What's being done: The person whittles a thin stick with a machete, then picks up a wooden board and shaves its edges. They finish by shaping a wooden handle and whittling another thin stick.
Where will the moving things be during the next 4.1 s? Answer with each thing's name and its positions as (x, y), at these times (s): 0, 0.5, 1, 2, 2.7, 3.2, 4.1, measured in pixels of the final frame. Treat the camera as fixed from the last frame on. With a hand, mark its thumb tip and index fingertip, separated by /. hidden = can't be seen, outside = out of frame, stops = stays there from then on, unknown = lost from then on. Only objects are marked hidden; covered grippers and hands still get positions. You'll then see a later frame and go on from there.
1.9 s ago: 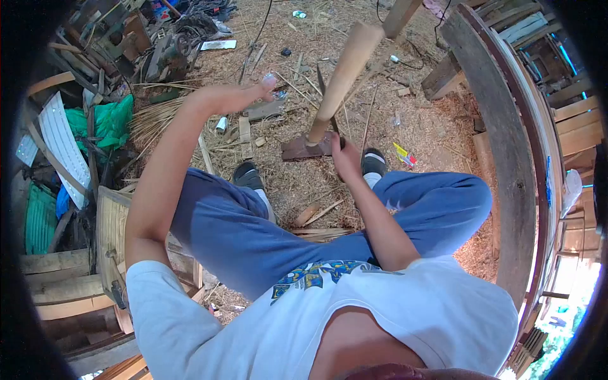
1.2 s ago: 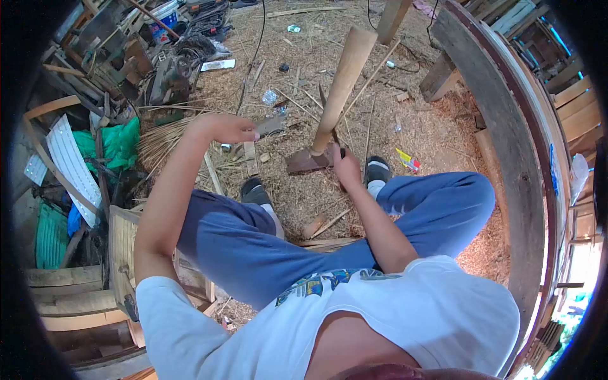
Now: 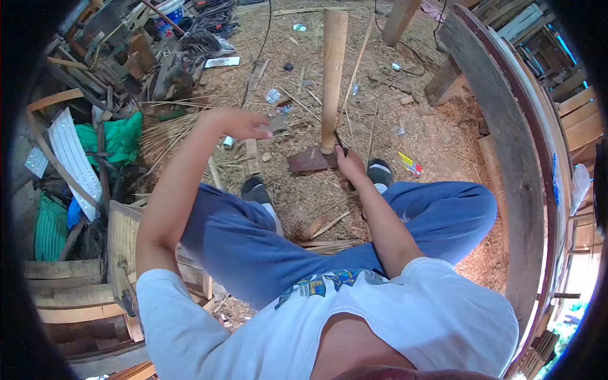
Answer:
machete with black handle: (337, 139) (338, 141) (331, 141) (326, 143) (331, 159) (321, 137) (321, 129)
wide bamboo slat: (333, 78) (329, 75) (308, 80) (296, 88) stops
thin bamboo stick: (358, 65) (351, 69) (335, 73) (353, 85) (363, 106) (371, 125) (371, 125)
left hand: (270, 137)/(267, 124) (279, 96)/(275, 80) (268, 21)/(298, 30) (249, 19)/(267, 24) (249, 18)/(257, 26) (244, 21)/(251, 31) (253, 17)/(263, 28)
right hand: (337, 145)/(343, 154) (335, 147)/(343, 158) (329, 152)/(332, 160) (322, 165)/(327, 166) (330, 181)/(333, 182) (323, 156)/(326, 157) (323, 156)/(327, 152)

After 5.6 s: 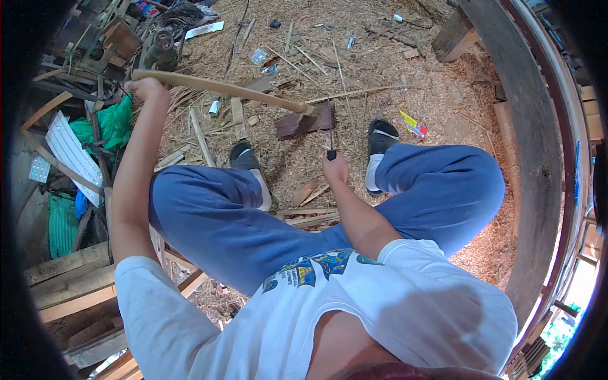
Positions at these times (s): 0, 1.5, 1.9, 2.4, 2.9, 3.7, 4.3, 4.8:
machete with black handle: (331, 131) (301, 83) (294, 84) (374, 65) (404, 106) (412, 119) (388, 106) (364, 109)
wide bamboo slat: (226, 88) (261, 59) (273, 75) stops
thin bamboo stick: (350, 93) (350, 93) (350, 93) (350, 93) (350, 93) (422, 58) (396, 47) (355, 75)
left hand: (125, 86)/(146, 79) (179, 104)/(181, 103) (193, 92)/(203, 102) (256, 109)/(249, 108) (340, 104)/(340, 101) (379, 78)/(382, 75) (349, 85)/(347, 83) (331, 111)/(333, 115)
right hand: (325, 156)/(330, 157) (296, 98)/(301, 104) (293, 98)/(299, 101) (407, 78)/(419, 77) (405, 132)/(410, 135) (405, 142)/(408, 148) (396, 134)/(402, 135) (380, 134)/(387, 132)

